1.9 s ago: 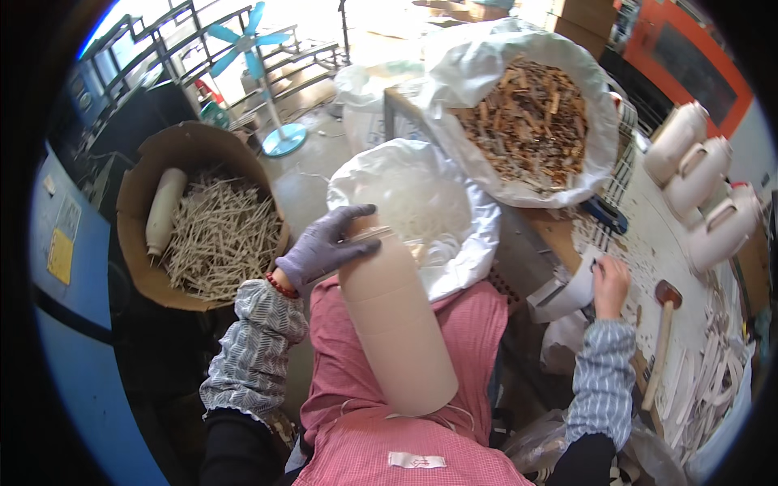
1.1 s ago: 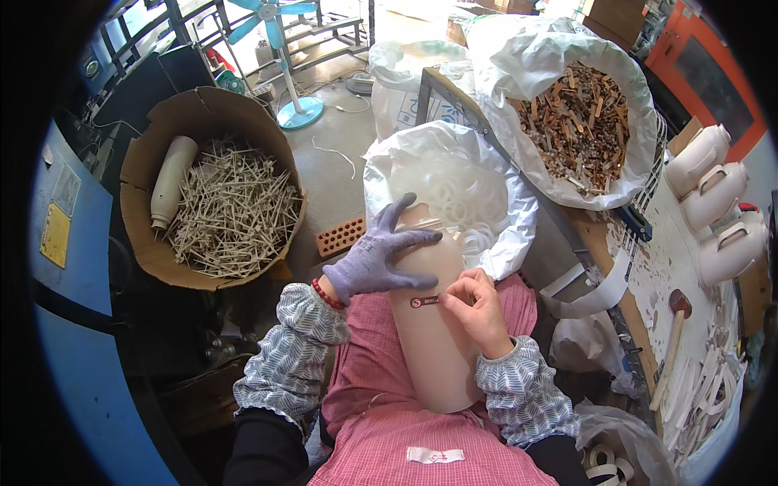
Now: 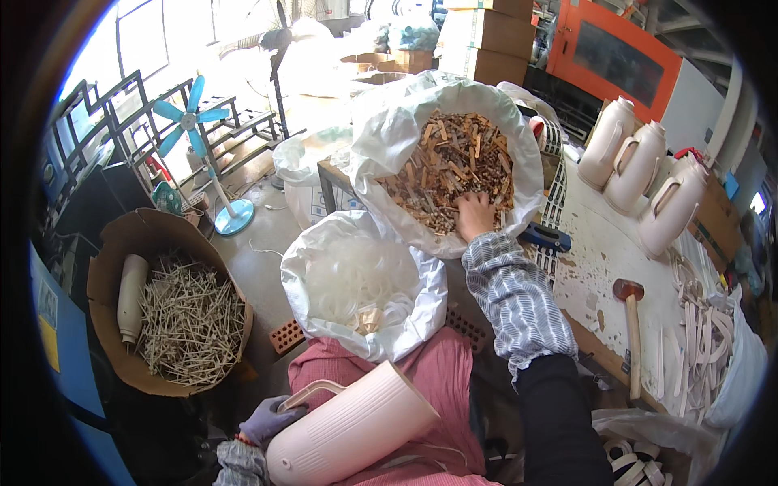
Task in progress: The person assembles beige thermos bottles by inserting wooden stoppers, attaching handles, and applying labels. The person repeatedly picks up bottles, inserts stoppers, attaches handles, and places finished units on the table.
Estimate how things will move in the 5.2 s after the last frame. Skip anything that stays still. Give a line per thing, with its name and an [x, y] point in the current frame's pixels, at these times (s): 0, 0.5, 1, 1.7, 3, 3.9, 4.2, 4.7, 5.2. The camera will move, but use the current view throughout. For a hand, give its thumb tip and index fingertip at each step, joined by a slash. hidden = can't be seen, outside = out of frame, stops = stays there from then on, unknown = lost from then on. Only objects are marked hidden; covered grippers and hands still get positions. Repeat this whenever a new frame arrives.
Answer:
beige thermos body: [350, 428] [411, 438] [402, 439] [397, 425] [378, 416] [476, 436] [467, 408] [429, 337] [389, 346]
copper trim strip: hidden [402, 324] [374, 393] hidden hidden [522, 417] [505, 370] [403, 272] [349, 301]
round beige base cap: hidden hidden hidden hidden hidden hidden [615, 454] [560, 454] [494, 324]
left hand: [303, 412]/[304, 407] [374, 409]/[368, 391] [367, 408]/[376, 390] [370, 437]/[370, 411] [360, 460]/[359, 428] [452, 366]/[459, 363] [425, 337]/[434, 334] [317, 311]/[340, 317] [293, 355]/[303, 350]
right hand: [458, 211]/[458, 206] [404, 336]/[402, 322] [392, 395]/[390, 386] [458, 213]/[468, 214] [382, 459]/[370, 432] [527, 431]/[527, 415] [606, 463]/[609, 459] [569, 457]/[583, 437] [486, 362]/[500, 330]

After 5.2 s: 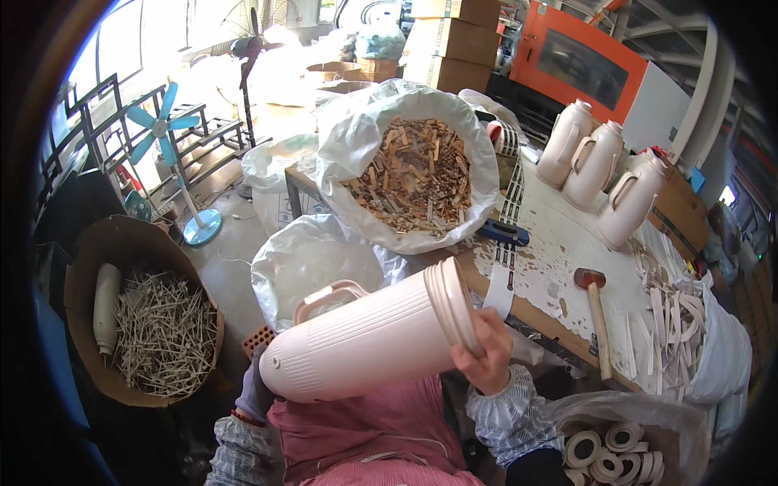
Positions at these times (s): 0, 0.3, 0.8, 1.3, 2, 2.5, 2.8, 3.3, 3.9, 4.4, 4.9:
beige thermos body: [359, 340] [363, 361] [354, 362] [350, 380] [410, 438] [410, 438] [407, 440] [391, 439] [348, 381] [600, 202] [586, 183]
copper trim strip: [319, 295] [336, 311] [334, 308] hidden hidden hidden hidden hidden hidden hidden hidden
round beige base cap: [455, 307] [457, 348] [451, 353] hidden hidden hidden hidden hidden hidden [569, 250] [571, 217]
beige U-shaped carry handle: [639, 343] [639, 343] [639, 343] [639, 343] [517, 280] [423, 310] [415, 336] [415, 325] [145, 276] hidden hidden
left hand: [267, 354]/[276, 350] [291, 373]/[290, 351] [280, 366]/[270, 339] [310, 397]/[323, 339] [458, 347]/[480, 306] [379, 389]/[376, 385] [362, 411]/[352, 412] [368, 409]/[367, 401] [312, 370]/[323, 357] [275, 371]/[284, 363] [220, 395]/[219, 386]
right hand: [451, 344]/[461, 312] [443, 394]/[453, 366] [437, 408]/[448, 383] [600, 315]/[602, 306] [485, 332]/[489, 312] [456, 395]/[445, 389] [441, 418]/[427, 408] [441, 407]/[433, 397] [388, 315]/[379, 283] [611, 214]/[623, 217] [512, 277]/[514, 269]

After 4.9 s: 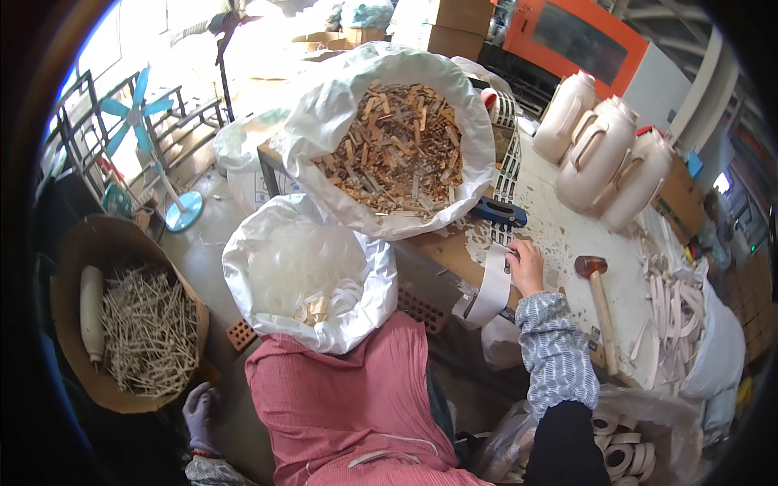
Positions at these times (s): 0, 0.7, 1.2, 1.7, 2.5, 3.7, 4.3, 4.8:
beige thermos body: hidden outside outside outside [137, 392] [306, 392] [298, 389] [314, 412]
small dark label sticker: [508, 252] hidden hidden hidden hidden [320, 388] [322, 381] [328, 417]
left hand: [205, 394]/[203, 385] outside outside outside [201, 411]/[175, 389] [266, 340]/[272, 310] [313, 390]/[282, 319] [236, 340]/[218, 322]
right hand: [509, 260]/[511, 251] [538, 226]/[541, 221] [483, 176]/[480, 163] [426, 202]/[428, 200] [411, 256]/[404, 237] [333, 377]/[337, 375] [332, 374]/[341, 370] [353, 342]/[355, 333]

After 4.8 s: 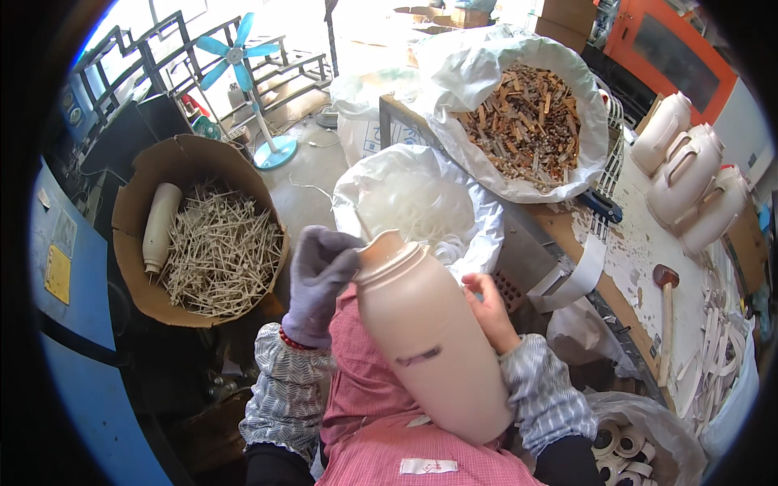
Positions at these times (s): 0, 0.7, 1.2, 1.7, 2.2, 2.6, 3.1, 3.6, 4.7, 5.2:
beige thermos body: [428, 338] [291, 299] [287, 325] [160, 212] [209, 247] [245, 188] [468, 249] [455, 261] [456, 262] [400, 242]
translucent white gasket ring: hidden hidden hidden hidden hidden [454, 184] [579, 239] [505, 262] hidden hidden
small tan scrap: hidden [419, 256] [419, 256] [441, 169] hidden hidden hidden hidden hidden hidden
left hand: [355, 258]/[338, 238] [231, 283]/[211, 257] [203, 312]/[194, 341] [156, 198]/[148, 187] [186, 234]/[180, 219] [228, 230]/[195, 191] [527, 273]/[532, 186] [499, 293]/[524, 211] [507, 302]/[535, 234] [371, 256]/[349, 184]
right hand: [456, 290]/[457, 283] [363, 354]/[367, 323] [429, 236]/[433, 235] [445, 178]/[447, 184] [434, 186]/[433, 186] [451, 200]/[453, 195] [585, 246]/[573, 218] [501, 276]/[498, 272] [508, 289]/[504, 284] [555, 167]/[549, 160]

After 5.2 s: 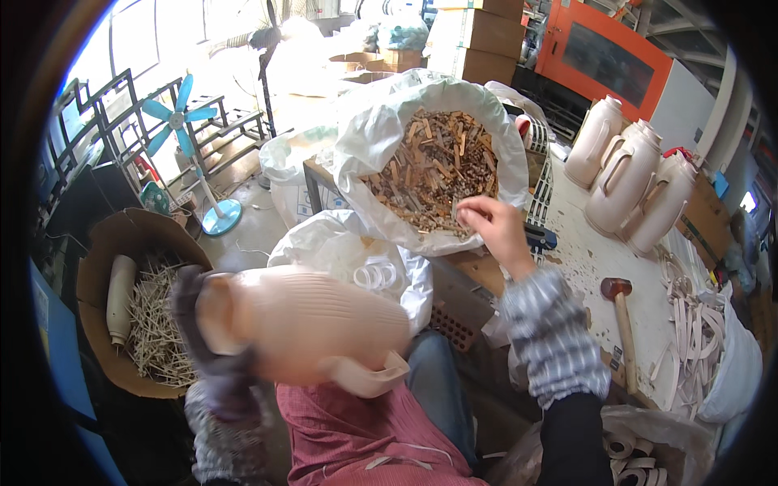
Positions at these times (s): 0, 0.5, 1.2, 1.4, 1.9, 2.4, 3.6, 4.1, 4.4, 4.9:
beige thermos body: [304, 326] [374, 406] [410, 363] [408, 382] [389, 428] [378, 440] [387, 424] [370, 413] [357, 414] [373, 408]
copper trim strip: hidden hidden hidden hidden [447, 172] [366, 388] [380, 392] hidden hidden hidden
copper trim strip: hidden hidden hidden hidden hidden hidden hidden [439, 222] [361, 442] [358, 421]
left hand: [273, 345]/[257, 274] [290, 397]/[293, 367] [355, 375]/[360, 349] [361, 372]/[371, 349] [356, 398]/[363, 373] [358, 403]/[364, 389] [360, 399]/[360, 388] [350, 456]/[356, 426] [348, 461]/[342, 429] [354, 448]/[355, 420]
right hand: [465, 215]/[459, 209] [430, 192]/[427, 179] [438, 98]/[445, 94] [425, 142]/[432, 141] [442, 181]/[447, 175] [388, 391]/[386, 384] [418, 296]/[419, 291] [442, 236]/[440, 232] [373, 447]/[366, 438] [374, 453]/[373, 423]

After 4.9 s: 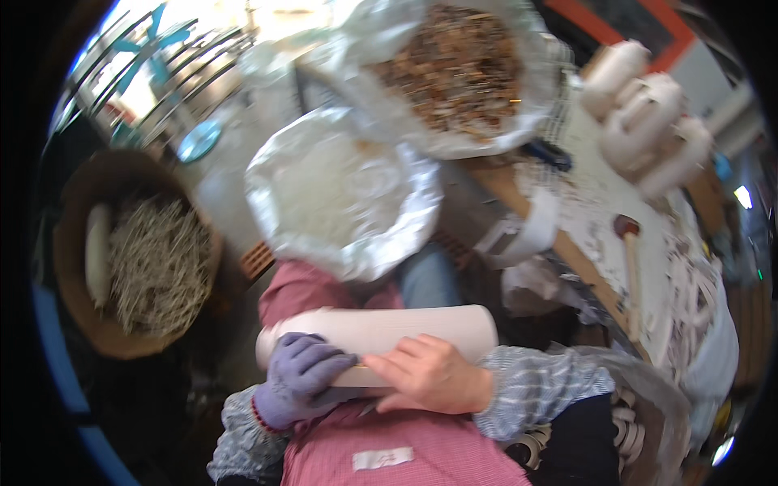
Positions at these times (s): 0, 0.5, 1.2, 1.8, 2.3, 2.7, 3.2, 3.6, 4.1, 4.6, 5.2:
beige thermos body: [379, 343] [534, 280] [514, 275] [491, 271] [454, 274] [403, 285] [373, 303] [369, 295] [422, 329] [413, 353] [365, 372]
copper trim strip: hidden [567, 229] [541, 218] [520, 210] [462, 202] [355, 216] [350, 245] hidden hidden hidden hidden
round beige base cap: hidden hidden hidden hidden [571, 398] [536, 263] [498, 291] [458, 278] hidden hidden hidden
beige U-shaped carry handle: hidden hidden hidden [666, 325] [666, 325] [666, 325] [666, 325] [666, 325] [659, 321] [640, 256] [363, 212]
red mallet with wooden handle: [631, 261] [629, 245] [590, 240] [620, 248] [626, 249] stops
left hand: [358, 394]/[358, 360] [459, 208]/[464, 199] [438, 201]/[456, 181] [403, 210]/[435, 167] [353, 231]/[363, 202] [268, 290]/[269, 278] [296, 326]/[295, 297] [248, 411]/[266, 379] [335, 321]/[330, 265] [409, 413]/[394, 412] [326, 333]/[313, 302]
right hand: [383, 399]/[381, 363] [613, 231]/[630, 223] [580, 235]/[585, 221] [624, 315]/[624, 316] [582, 407]/[585, 403] [535, 295]/[558, 262] [469, 359]/[498, 321] [453, 255]/[439, 250] [658, 332]/[665, 338] [606, 288]/[598, 276] [415, 312]/[403, 295]

